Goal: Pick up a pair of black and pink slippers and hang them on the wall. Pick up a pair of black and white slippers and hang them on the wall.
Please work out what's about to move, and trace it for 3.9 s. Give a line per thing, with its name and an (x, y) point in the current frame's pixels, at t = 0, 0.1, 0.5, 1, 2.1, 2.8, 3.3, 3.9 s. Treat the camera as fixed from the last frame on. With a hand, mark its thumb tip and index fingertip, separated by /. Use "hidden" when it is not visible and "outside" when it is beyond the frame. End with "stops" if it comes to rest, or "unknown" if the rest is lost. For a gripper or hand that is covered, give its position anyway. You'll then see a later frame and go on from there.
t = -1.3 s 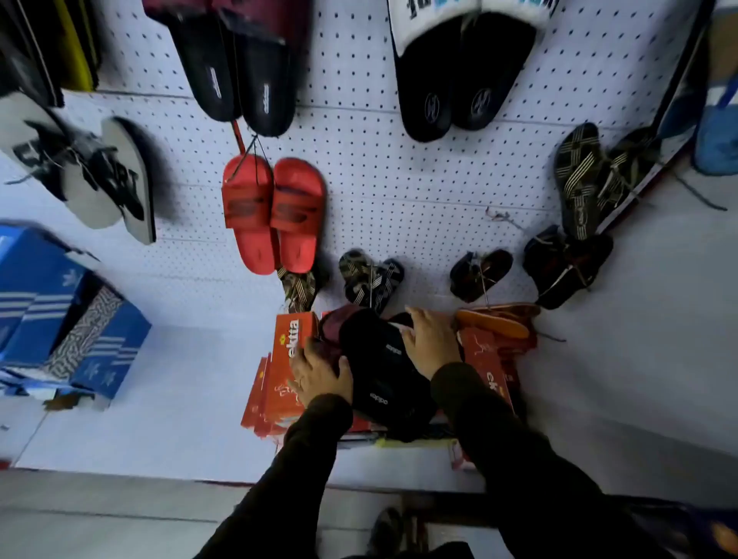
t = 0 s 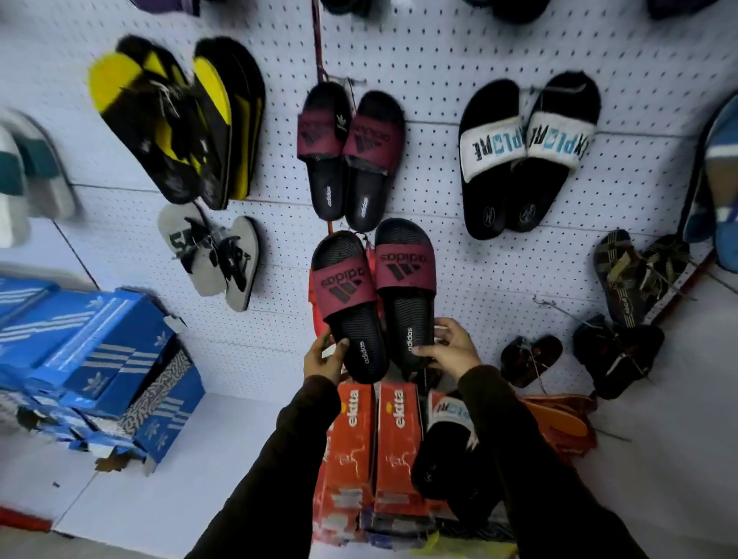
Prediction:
black and pink Adidas slipper pair: (374, 297) (366, 269) (336, 153) (328, 160) (344, 167) stops
black and white Explore slipper pair: (459, 453) (459, 453) (459, 453) (459, 453) (469, 443) (483, 431) (521, 325) (629, 130)
left hand: (346, 341)/(334, 327) (336, 315)/(323, 301) (294, 216)/(281, 198) (295, 198)/(287, 185) (415, 431)/(411, 429) (442, 456)/(432, 459) (458, 367)/(449, 358) (503, 208)/(490, 199)
right hand: (412, 353)/(425, 325) (406, 327)/(421, 301) (382, 233)/(403, 201) (371, 229)/(391, 207) (483, 466)/(498, 466) (501, 495)/(502, 483) (529, 391)/(541, 368) (602, 233)/(621, 207)

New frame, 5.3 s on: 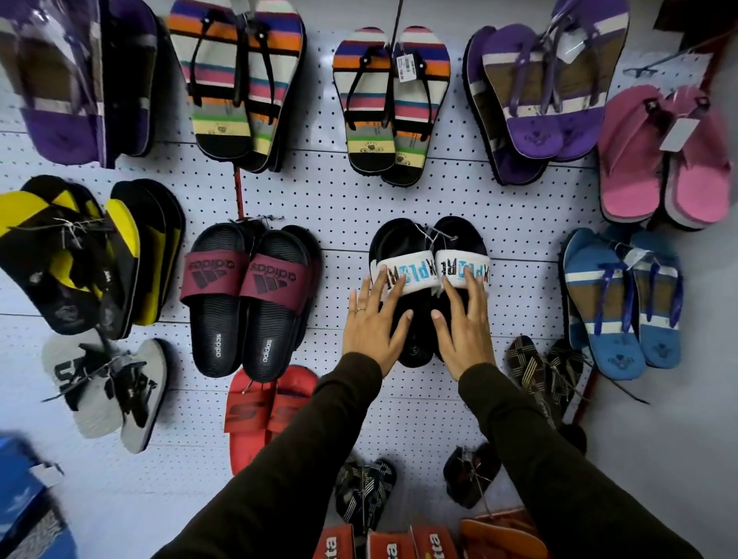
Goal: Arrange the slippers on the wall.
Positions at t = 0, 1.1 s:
left hand: (407, 312)/(400, 277) (236, 307)/(229, 273)
right hand: (439, 310)/(446, 279) (263, 317)/(270, 280)

